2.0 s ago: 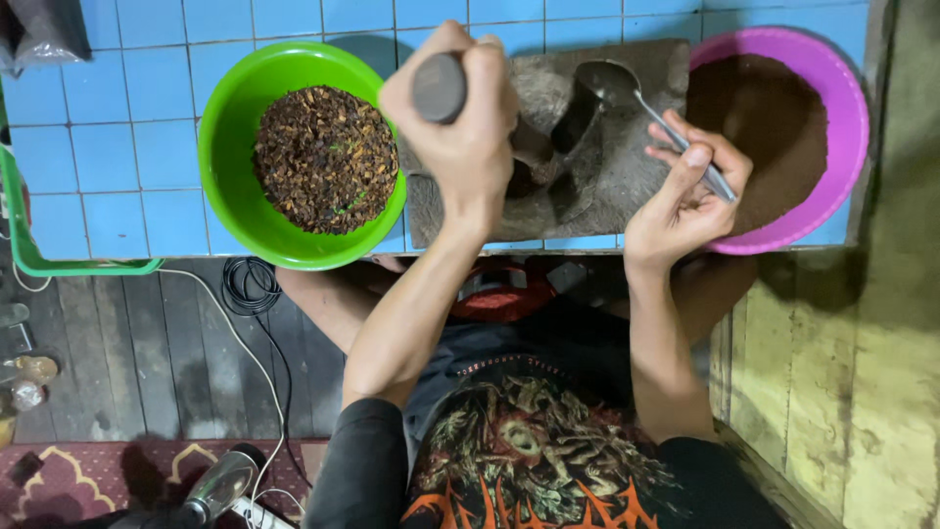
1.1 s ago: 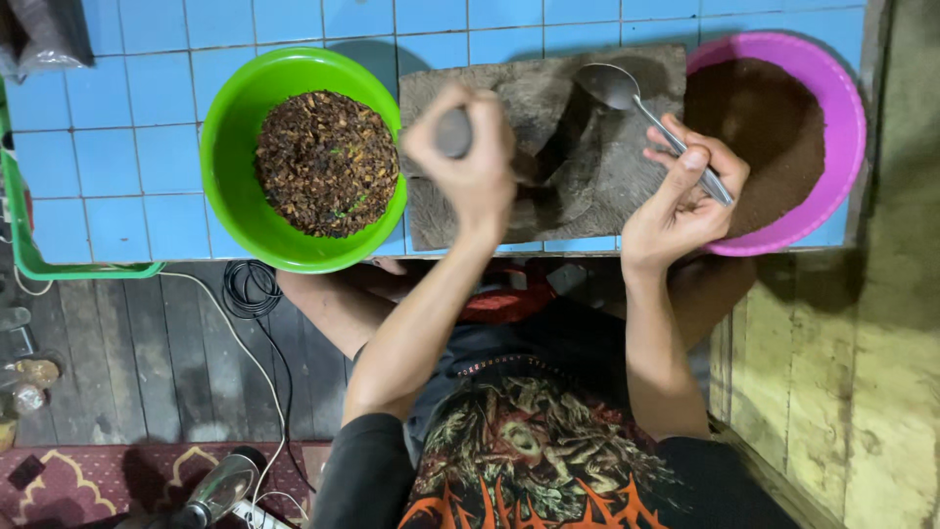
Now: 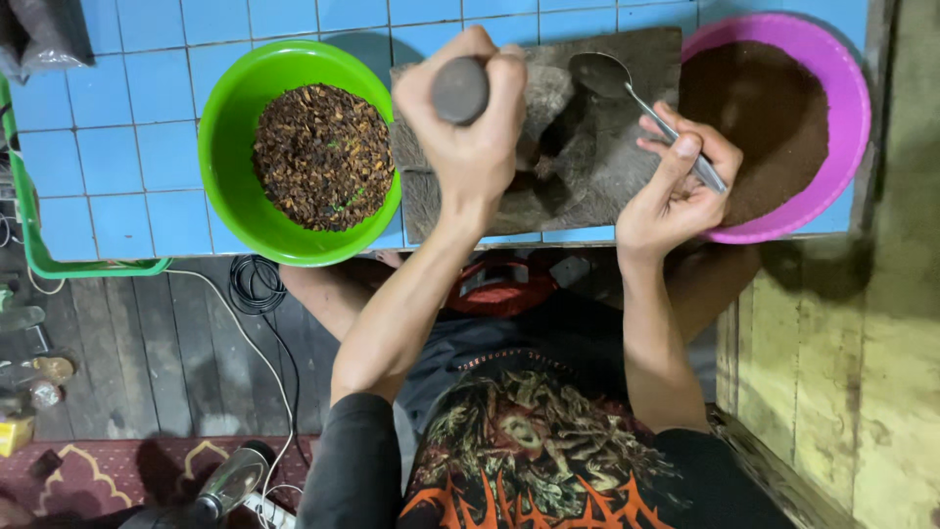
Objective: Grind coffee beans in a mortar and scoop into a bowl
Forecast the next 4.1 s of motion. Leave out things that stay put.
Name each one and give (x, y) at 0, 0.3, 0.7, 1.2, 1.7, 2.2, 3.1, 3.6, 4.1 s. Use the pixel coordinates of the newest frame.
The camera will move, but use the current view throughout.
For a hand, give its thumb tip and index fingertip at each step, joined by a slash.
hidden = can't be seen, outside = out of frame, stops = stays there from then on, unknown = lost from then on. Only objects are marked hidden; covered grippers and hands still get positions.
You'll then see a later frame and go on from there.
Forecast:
dark wooden pestle: (463, 93) (490, 102) (460, 104) (498, 138) (490, 115) (423, 119) (502, 120) (450, 118) (476, 108)
left hand: (508, 51)/(491, 112) (520, 69)/(509, 113) (492, 60)/(482, 118) (526, 100)/(508, 144) (523, 82)/(515, 123) (467, 78)/(453, 133) (532, 84)/(519, 128) (490, 73)/(464, 124) (509, 76)/(498, 122)

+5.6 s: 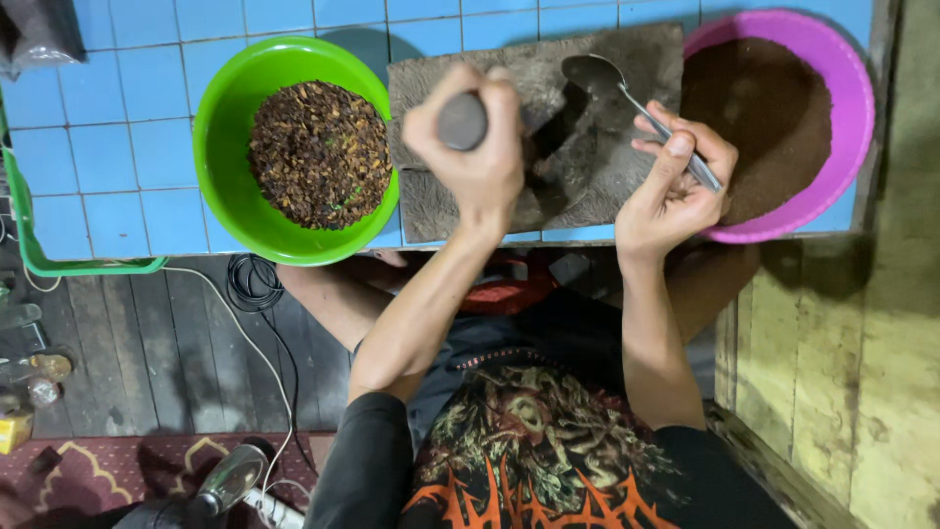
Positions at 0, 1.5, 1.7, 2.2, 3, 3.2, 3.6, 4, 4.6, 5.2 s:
dark wooden pestle: (464, 122) (414, 92) (476, 105) (443, 108) (462, 122) (494, 107) (467, 108) (466, 102) (475, 124) (498, 138)
left hand: (492, 73)/(492, 126) (450, 30)/(446, 103) (504, 62)/(486, 118) (503, 82)/(467, 125) (517, 72)/(480, 130) (532, 78)/(509, 121) (505, 66)/(482, 121) (499, 69)/(481, 119) (505, 86)/(492, 131) (528, 99)/(518, 143)

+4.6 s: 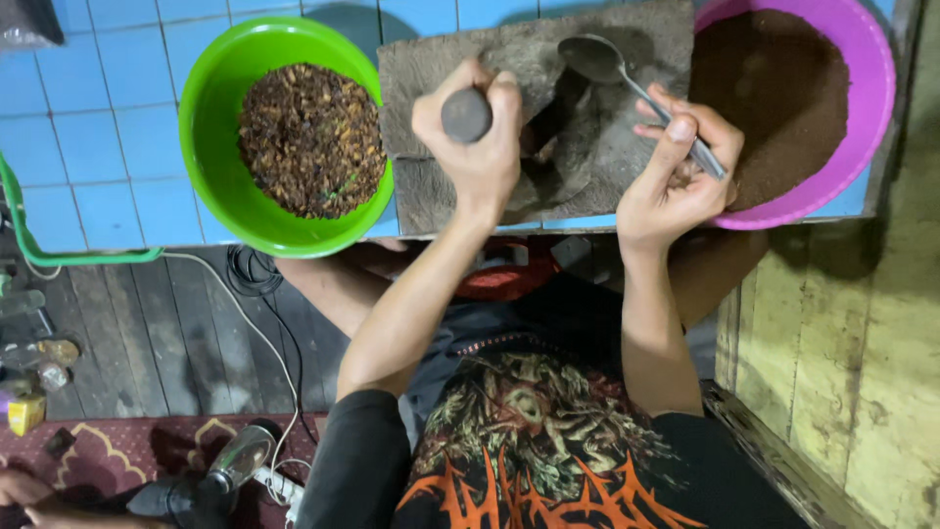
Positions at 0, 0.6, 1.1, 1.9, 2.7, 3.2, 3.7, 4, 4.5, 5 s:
dark wooden pestle: (468, 116) (492, 132) (498, 144) (459, 109) (481, 112) (452, 124) (436, 99) (471, 93) (391, 124) (464, 122)
left hand: (500, 75)/(486, 124) (525, 90)/(514, 137) (559, 100)/(519, 149) (505, 67)/(486, 125) (512, 70)/(490, 126) (495, 72)/(482, 132) (472, 50)/(466, 108) (501, 46)/(498, 98) (430, 60)/(438, 132) (502, 85)/(495, 130)

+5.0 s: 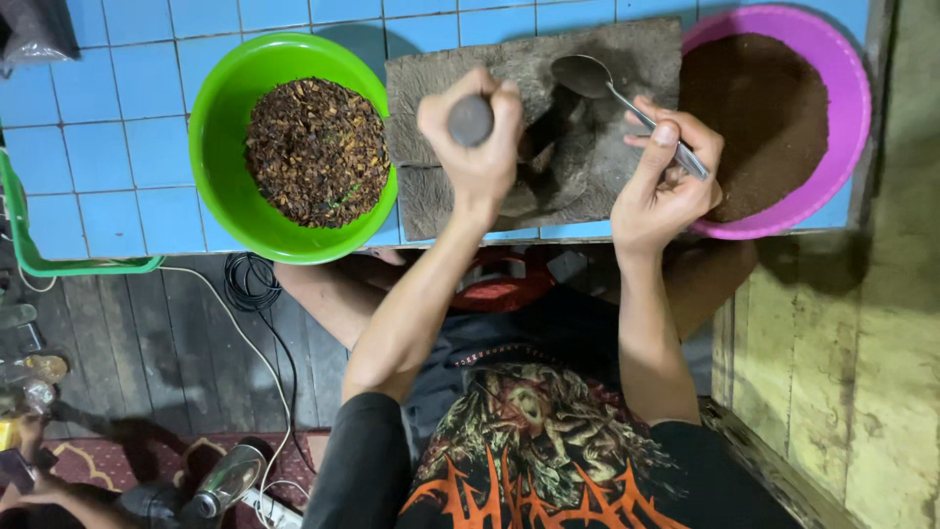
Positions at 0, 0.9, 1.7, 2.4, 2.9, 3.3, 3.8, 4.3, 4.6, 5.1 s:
dark wooden pestle: (472, 122) (429, 141) (463, 139) (457, 130) (479, 108) (496, 128) (424, 129) (470, 112) (455, 120) (453, 110)
left hand: (507, 88)/(500, 131) (478, 95)/(463, 148) (513, 87)/(497, 137) (491, 78)/(490, 130) (526, 85)/(507, 130) (541, 99)/(518, 137) (469, 93)/(471, 135) (505, 75)/(491, 128) (503, 84)/(497, 136) (496, 73)/(497, 124)

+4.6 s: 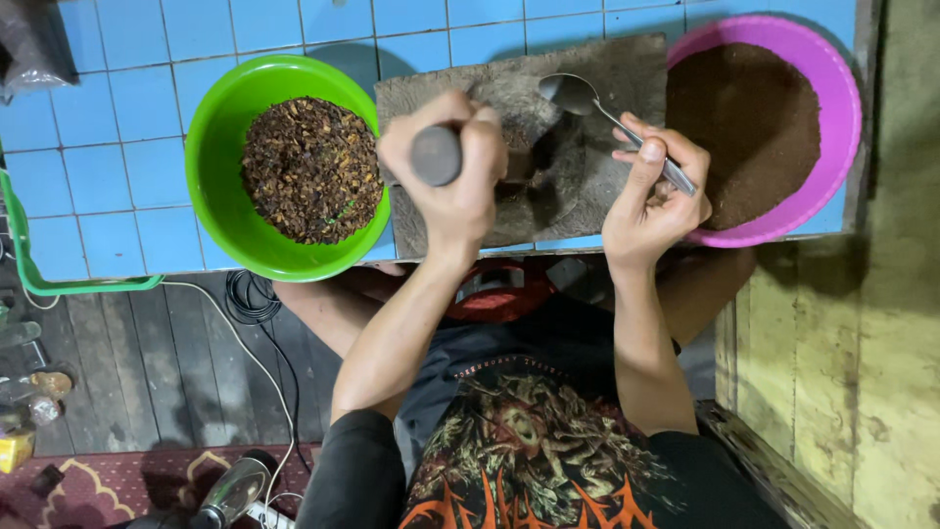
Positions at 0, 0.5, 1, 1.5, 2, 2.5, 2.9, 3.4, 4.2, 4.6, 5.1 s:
dark wooden pestle: (439, 156) (438, 144) (455, 173) (427, 150) (452, 126) (465, 157) (405, 146) (481, 138) (449, 167) (473, 162) (397, 208)
left hand: (485, 120)/(481, 169) (479, 107)/(482, 156) (490, 132)/(489, 181) (462, 105)/(462, 157) (490, 95)/(484, 140) (490, 115)/(477, 162) (446, 97)/(428, 150) (511, 108)/(505, 149) (482, 122)/(491, 171) (490, 117)/(487, 167) (440, 146)/(453, 200)
right hand: (657, 145)/(652, 133) (655, 150)/(645, 141) (652, 143)/(643, 133) (652, 147)/(644, 133) (650, 155)/(642, 138) (651, 150)/(644, 139) (649, 150)/(644, 139) (654, 149)/(645, 133) (647, 151)/(637, 141) (641, 149)/(633, 132) (638, 146)/(628, 138)

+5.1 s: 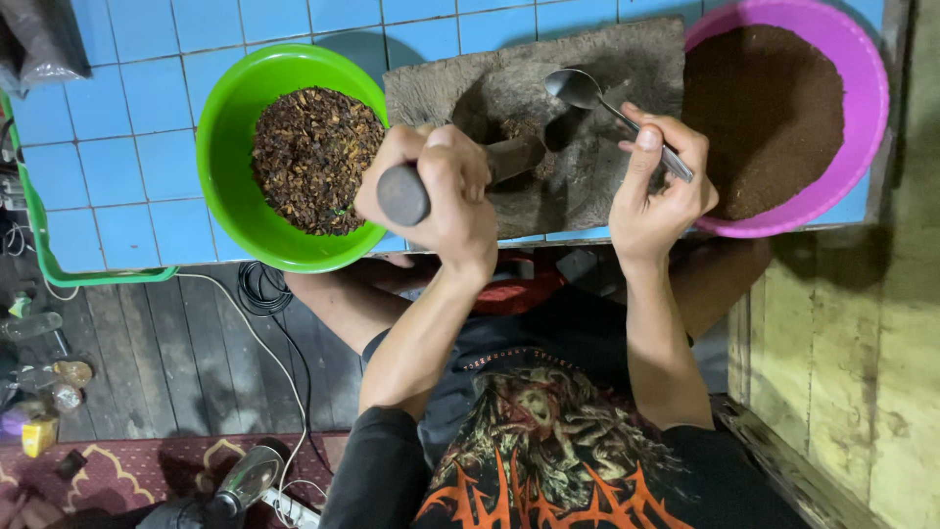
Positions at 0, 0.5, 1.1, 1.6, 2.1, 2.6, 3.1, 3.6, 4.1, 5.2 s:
dark wooden pestle: (410, 194) (468, 163) (492, 145) (453, 160) (474, 134) (456, 138) (460, 100) (440, 126) (483, 139) (350, 193)
metal spoon: (618, 115) (622, 117) (622, 109) (627, 112) (625, 119) (616, 114) (611, 108) (610, 112) (613, 117) (583, 145)
left hand: (453, 130)/(466, 186) (511, 123)/(505, 170) (515, 97)/(512, 147) (507, 106)/(500, 163) (513, 100)/(504, 146) (490, 102)/(477, 149) (494, 60)/(486, 112) (471, 79)/(464, 136) (514, 106)/(512, 146) (234, 166)/(258, 201)
right hand: (655, 131)/(645, 123) (660, 134)/(648, 126) (661, 132)/(651, 120) (667, 130)/(654, 123) (662, 141)/(651, 126) (654, 135)/(646, 119) (648, 128)/(643, 114) (648, 132)/(639, 118) (653, 135)/(641, 122) (621, 143)/(633, 124)

